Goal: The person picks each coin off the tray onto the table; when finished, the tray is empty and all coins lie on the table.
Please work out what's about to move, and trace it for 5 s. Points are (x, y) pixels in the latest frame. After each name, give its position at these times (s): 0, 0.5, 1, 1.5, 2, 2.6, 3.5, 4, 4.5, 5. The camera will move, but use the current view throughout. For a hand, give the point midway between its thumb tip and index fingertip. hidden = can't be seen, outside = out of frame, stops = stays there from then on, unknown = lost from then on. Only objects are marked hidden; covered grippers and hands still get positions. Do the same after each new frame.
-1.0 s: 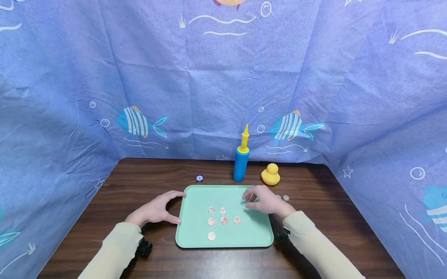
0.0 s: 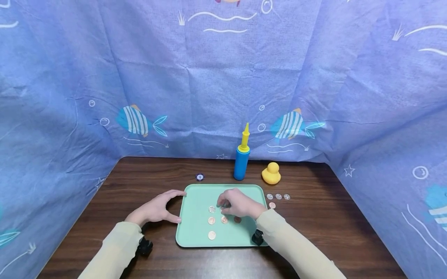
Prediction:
silver coin: (223, 208) (223, 208) (222, 209) (225, 209) (234, 205) (255, 200) (280, 203) stops
right hand: (219, 211) (220, 212) (221, 212) (223, 212) (233, 207) (254, 202) (282, 205) stops

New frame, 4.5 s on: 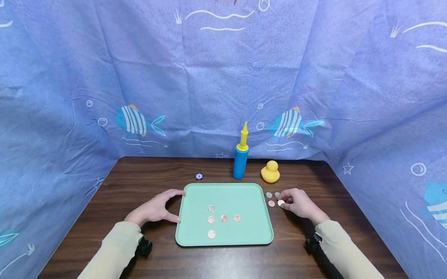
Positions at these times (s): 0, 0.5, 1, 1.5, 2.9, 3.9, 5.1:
right hand: (281, 205) (280, 205) (280, 205) (280, 198) (226, 204) (207, 212) (208, 212)

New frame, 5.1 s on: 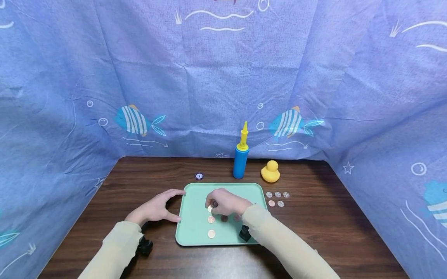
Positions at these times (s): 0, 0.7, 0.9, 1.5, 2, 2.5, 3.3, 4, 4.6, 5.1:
silver coin: (210, 208) (214, 208) (217, 208) (232, 205) (248, 200) (267, 198) (288, 201) stops
right hand: (208, 212) (212, 210) (215, 210) (231, 208) (247, 203) (266, 201) (288, 202) stops

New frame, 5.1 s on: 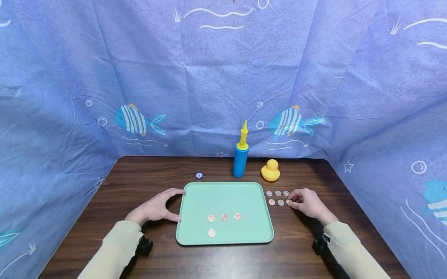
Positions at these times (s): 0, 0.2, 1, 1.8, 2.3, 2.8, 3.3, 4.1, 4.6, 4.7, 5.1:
copper coin: (237, 216) (237, 216) (237, 216) (237, 217) (237, 217) (237, 217) (240, 215) (255, 207) (270, 206) (272, 207) (276, 210)
right hand: (290, 203) (289, 202) (262, 202) (234, 219) (234, 219) (235, 220) (238, 219) (253, 210) (269, 210) (271, 210) (276, 213)

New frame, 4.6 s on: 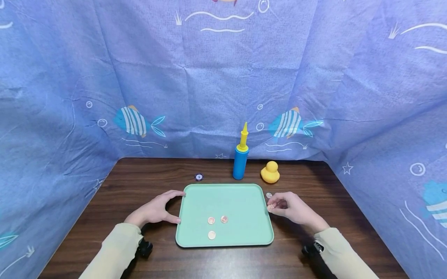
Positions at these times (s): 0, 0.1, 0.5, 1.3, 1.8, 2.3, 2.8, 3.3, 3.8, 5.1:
right hand: (269, 211) (271, 211) (276, 215) (275, 216) (276, 217) (274, 215) (274, 214) (265, 204) (237, 209) (220, 221)

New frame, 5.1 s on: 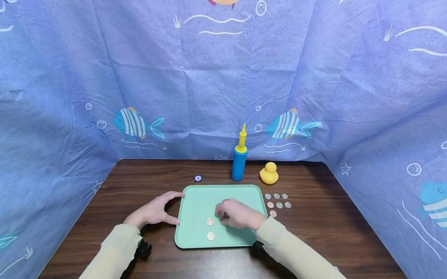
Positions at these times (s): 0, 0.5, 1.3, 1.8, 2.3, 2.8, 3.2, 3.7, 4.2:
copper coin: (223, 219) (222, 220) (227, 217) (233, 214) (249, 208) (265, 206) (278, 208) (282, 213) (283, 214)
right hand: (219, 222) (221, 223) (225, 220) (231, 218) (246, 211) (264, 209) (277, 211) (282, 215) (282, 215)

